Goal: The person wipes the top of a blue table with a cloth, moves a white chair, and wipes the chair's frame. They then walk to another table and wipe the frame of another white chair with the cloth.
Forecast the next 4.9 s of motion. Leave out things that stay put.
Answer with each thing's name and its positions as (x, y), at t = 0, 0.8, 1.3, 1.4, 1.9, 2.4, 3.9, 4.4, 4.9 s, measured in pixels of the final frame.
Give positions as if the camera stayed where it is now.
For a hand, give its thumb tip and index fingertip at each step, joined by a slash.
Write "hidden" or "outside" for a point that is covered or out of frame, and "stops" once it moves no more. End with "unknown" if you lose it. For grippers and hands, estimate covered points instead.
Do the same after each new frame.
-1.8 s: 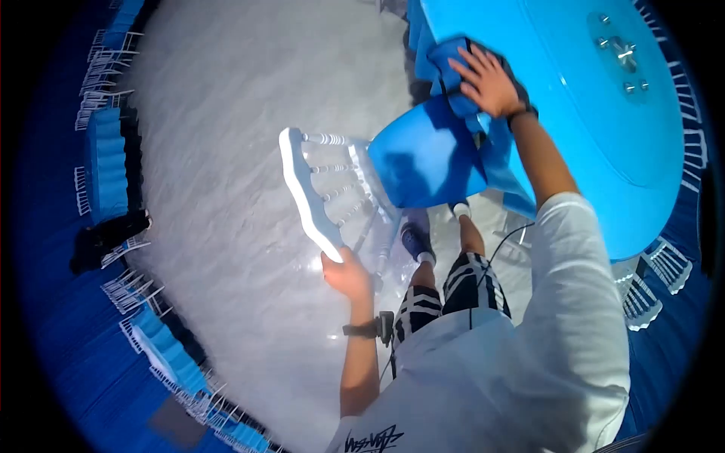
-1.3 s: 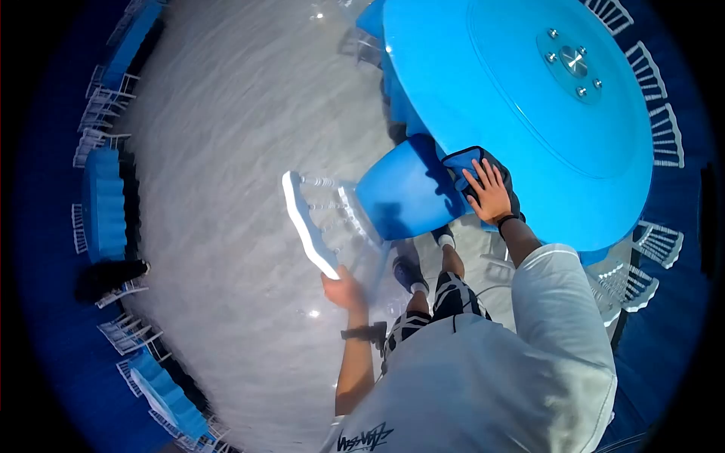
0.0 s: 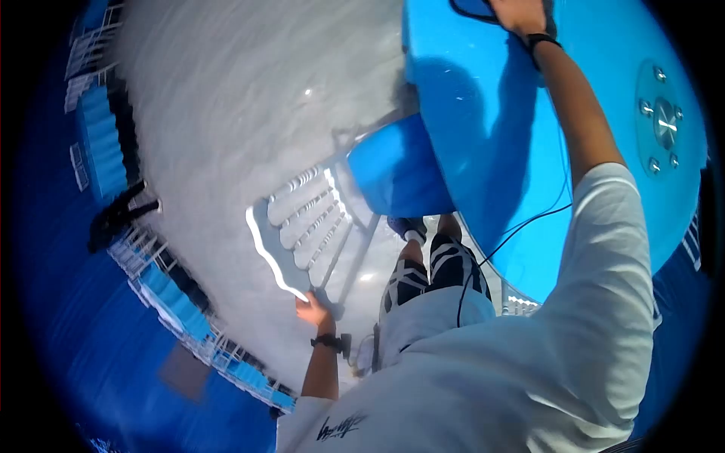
blue cloth with dark edging: (485, 9) (473, 141) (423, 259) (408, 280) (361, 205) (332, 181) (344, 189) (355, 186) (343, 191)
white chair with blue seat: (353, 190) (323, 250) (316, 286) (319, 281) (315, 237) (297, 232) (306, 230) (304, 236) (297, 241)
left hand: (308, 290)/(306, 290) (311, 290)/(311, 290) (315, 298)/(310, 293) (318, 295)/(309, 288) (285, 248)/(283, 248) (278, 250)/(278, 249) (282, 249)/(281, 248) (285, 251)/(283, 251) (282, 250)/(281, 254)
right hand: outside (478, 145)/(478, 123) (457, 264)/(436, 255) (440, 281)/(419, 269) (357, 197)/(362, 201) (325, 185)/(334, 177) (324, 173)/(336, 167) (340, 171)/(343, 170) (328, 185)/(338, 176)

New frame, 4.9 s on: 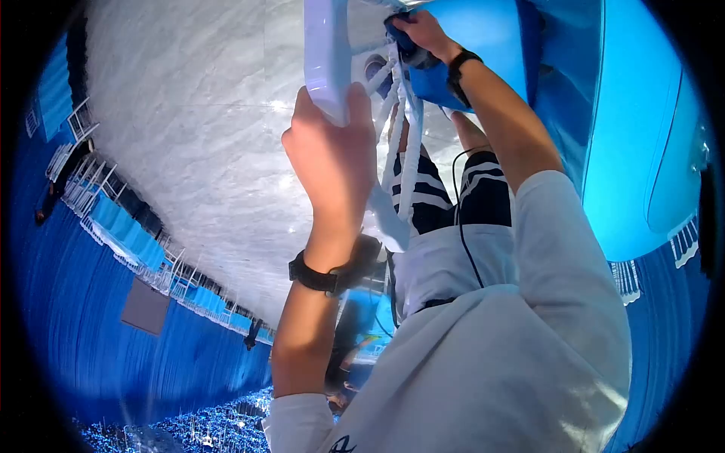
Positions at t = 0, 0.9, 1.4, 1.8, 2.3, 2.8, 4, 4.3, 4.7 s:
blue cloth with dark edging: (408, 43) (414, 71) (420, 73) (416, 77) (417, 80) (414, 79) (431, 98) (433, 99) (427, 102)
white chair with blue seat: (406, 68) (399, 67) (397, 67) (397, 63) (392, 64) (371, 77) (390, 88) (384, 92) (383, 90)
left hand: (356, 87)/(341, 100) (352, 88)/(338, 103) (354, 89)/(340, 107) (351, 88)/(336, 105) (348, 87)/(335, 110) (335, 87)/(323, 114) (345, 92)/(333, 113) stops
right hand: (389, 27)/(400, 22) (383, 50)/(402, 46) (403, 68)/(404, 62) (390, 70)/(403, 62) (392, 68)/(402, 58) (392, 90)/(400, 82) (413, 96)/(422, 95) (397, 109)/(411, 102) (412, 93)/(420, 92)

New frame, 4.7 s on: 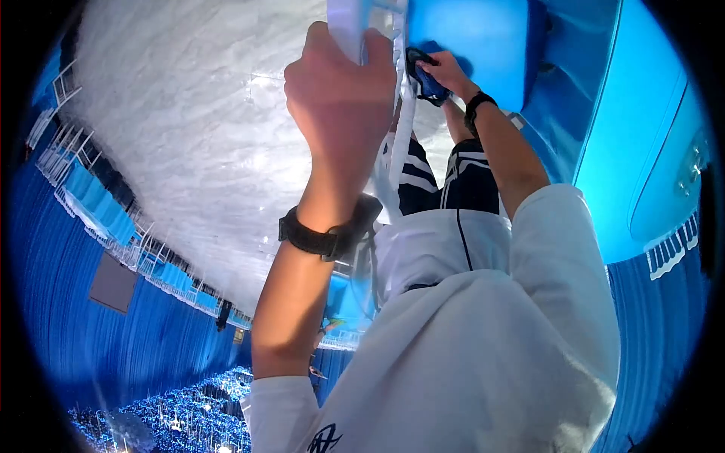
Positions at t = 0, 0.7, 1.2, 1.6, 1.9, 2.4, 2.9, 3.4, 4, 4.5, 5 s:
blue cloth with dark edging: (427, 79) (420, 91) (428, 96) (482, 153) (506, 165) (477, 250) (364, 231) (378, 158) (378, 144) (372, 138) (370, 137)
white chair with blue seat: (413, 40) (414, 42) (410, 66) (412, 131) (423, 163) (432, 192) (457, 191) (453, 144) (444, 135) (438, 132) (440, 131)
left hand: (369, 35)/(350, 53) (372, 32)/(350, 48) (362, 32)/(335, 43) (342, 56)/(299, 53) (359, 130)/(328, 110) (386, 206)/(343, 178) (375, 243)/(375, 215) (350, 225)/(323, 207) (381, 175)/(355, 164) stops
right hand: (413, 68)/(420, 69) (402, 83)/(414, 79) (419, 84)/(422, 80) (490, 139)/(487, 122) (515, 164)/(539, 175) (486, 257)/(499, 225) (347, 252)/(343, 231) (363, 214)/(365, 202) (340, 206)/(348, 194) (341, 201)/(352, 188) (336, 198)/(350, 185)

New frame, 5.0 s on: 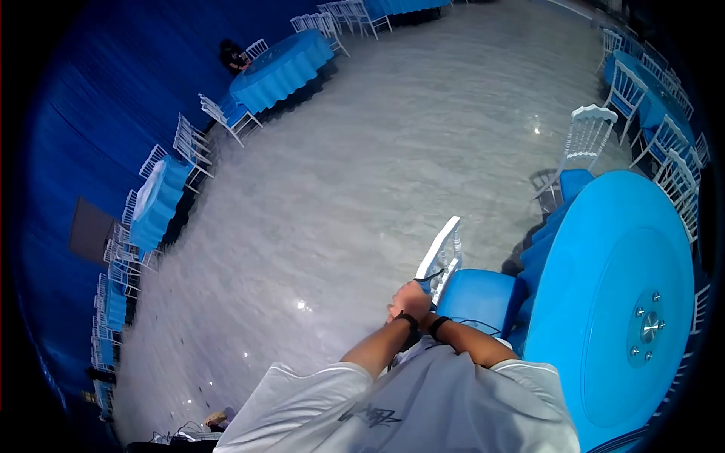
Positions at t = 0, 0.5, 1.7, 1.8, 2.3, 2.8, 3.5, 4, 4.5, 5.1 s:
blue cloth with dark edging: (424, 288) (425, 285) (420, 300) (418, 301) (419, 299) (419, 294) (412, 302) (418, 292) (419, 297) (427, 290)
left hand: (424, 293)/(416, 291) (429, 279)/(423, 284) (424, 283)/(417, 283) (423, 283)/(417, 283) (422, 282)/(415, 282) (423, 283)/(416, 282) (424, 284)/(418, 280) (424, 294)/(415, 288) (407, 330)/(401, 316) (417, 324)/(404, 307)
right hand: (395, 307)/(402, 308) (410, 303)/(409, 303) (399, 305)/(392, 295) (398, 305)/(391, 294) (394, 301)/(389, 291) (391, 301)/(388, 292) (385, 319)/(384, 307) (389, 341)/(386, 330) (407, 326)/(405, 322) (410, 315)/(408, 310)

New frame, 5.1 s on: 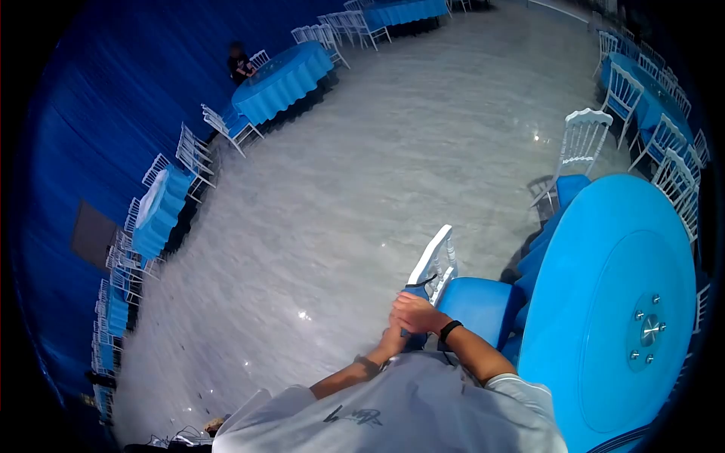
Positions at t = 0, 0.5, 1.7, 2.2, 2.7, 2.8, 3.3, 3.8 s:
blue cloth with dark edging: (417, 297) (419, 270) (451, 223) (455, 225) stops
white chair with blue seat: (446, 297) (447, 282) (445, 276) (446, 272) (446, 268) (446, 269) (443, 271) (439, 277)
left hand: (410, 331)/(397, 315) (415, 304)/(406, 294) (440, 245)/(431, 245) unknown
right hand: (400, 322)/(398, 317) (405, 294)/(407, 290) (431, 237)/(437, 239) (429, 226)/(435, 228) stops

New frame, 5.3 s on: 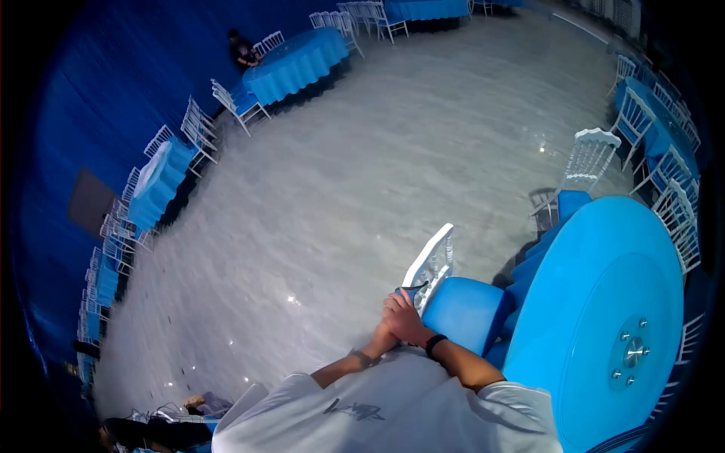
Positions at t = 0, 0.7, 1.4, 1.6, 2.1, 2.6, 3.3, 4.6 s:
blue cloth with dark edging: (406, 297) (404, 301) (406, 303) (406, 303) (406, 303) (406, 304) (405, 305) (372, 332)
white chair with blue seat: (435, 299) (438, 306) (438, 310) (439, 309) (439, 308) (439, 309) (438, 309) (422, 307)
left hand: (406, 329)/(408, 317) (405, 328)/(408, 315) (405, 334)/(406, 321) (405, 333)/(406, 321) (405, 336)/(406, 322) (405, 337)/(408, 325) (402, 340)/(406, 327) (356, 343)/(354, 340)
right hand: (389, 320)/(388, 313) (390, 323)/(390, 319) (390, 325)/(391, 321) (390, 325)/(391, 321) (390, 326)/(392, 321) (390, 326)/(391, 322) (388, 327)/(390, 323) (373, 336)/(376, 328)

